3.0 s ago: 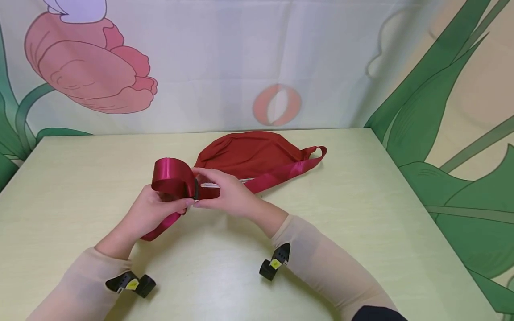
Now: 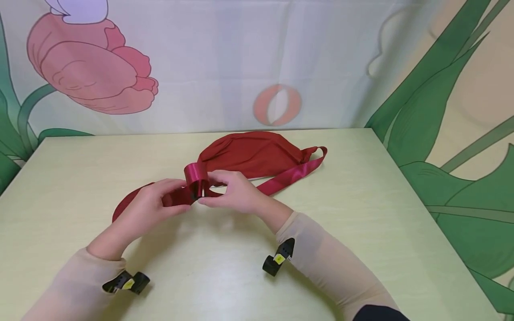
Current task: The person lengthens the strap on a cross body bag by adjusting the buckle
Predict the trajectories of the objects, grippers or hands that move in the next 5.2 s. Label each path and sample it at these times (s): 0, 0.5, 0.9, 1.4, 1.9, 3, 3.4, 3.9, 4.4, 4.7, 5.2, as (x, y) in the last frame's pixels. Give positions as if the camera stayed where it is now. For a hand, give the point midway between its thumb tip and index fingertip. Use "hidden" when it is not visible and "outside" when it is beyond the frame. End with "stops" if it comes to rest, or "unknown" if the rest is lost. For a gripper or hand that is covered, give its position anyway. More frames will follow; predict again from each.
right hand: (204, 189) (207, 189) (204, 189) (205, 186) (203, 187) (205, 186) (204, 187) (201, 190) (206, 189) (214, 182) (210, 182)

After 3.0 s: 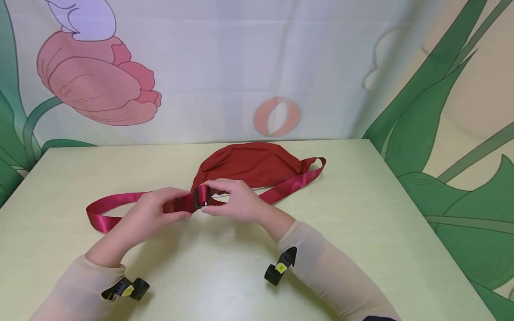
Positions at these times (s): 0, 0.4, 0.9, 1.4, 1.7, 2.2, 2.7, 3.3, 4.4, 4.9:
left hand: (198, 203) (190, 205) (197, 199) (201, 203) (197, 201) (204, 200) (205, 198) (209, 199) (206, 197) (211, 201)
right hand: (206, 196) (205, 198) (201, 201) (207, 200) (215, 193) (210, 193) (216, 190) (210, 186) (214, 192) (213, 187)

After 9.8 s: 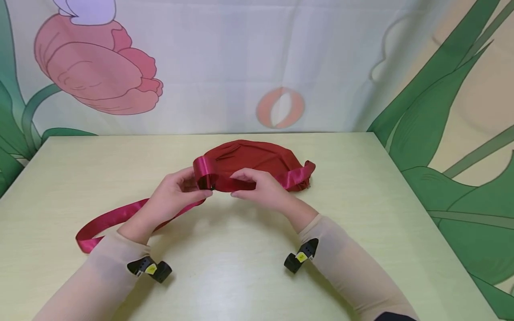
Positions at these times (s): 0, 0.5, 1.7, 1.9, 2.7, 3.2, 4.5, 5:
left hand: (216, 182) (223, 186) (209, 193) (200, 191) (221, 190) (205, 190) (212, 190) (221, 191)

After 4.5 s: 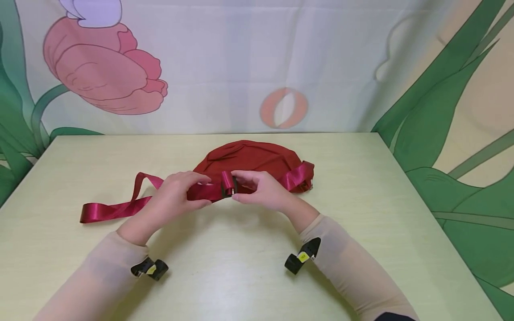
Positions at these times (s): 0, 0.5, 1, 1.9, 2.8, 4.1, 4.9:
left hand: (215, 190) (224, 190) (211, 190) (223, 192) (206, 191) (227, 189) (232, 191)
right hand: (233, 183) (232, 185) (232, 184) (231, 187) (232, 186) (243, 180) (238, 180)

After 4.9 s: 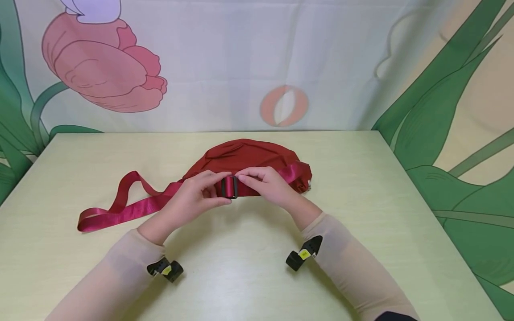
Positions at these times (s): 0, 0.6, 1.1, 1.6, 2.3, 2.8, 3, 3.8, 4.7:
red cross body bag with adjustable strap: (249, 164) (248, 165) (248, 166) (247, 165) (247, 167) (245, 172) (245, 173) (242, 176) (241, 177)
left hand: (232, 187) (230, 185) (232, 183) (236, 186) (235, 185) (239, 186) (239, 184) (246, 183) (250, 182)
right hand: (238, 176) (249, 179) (244, 176) (244, 170) (249, 175) (248, 168) (255, 164) (256, 173) (266, 172)

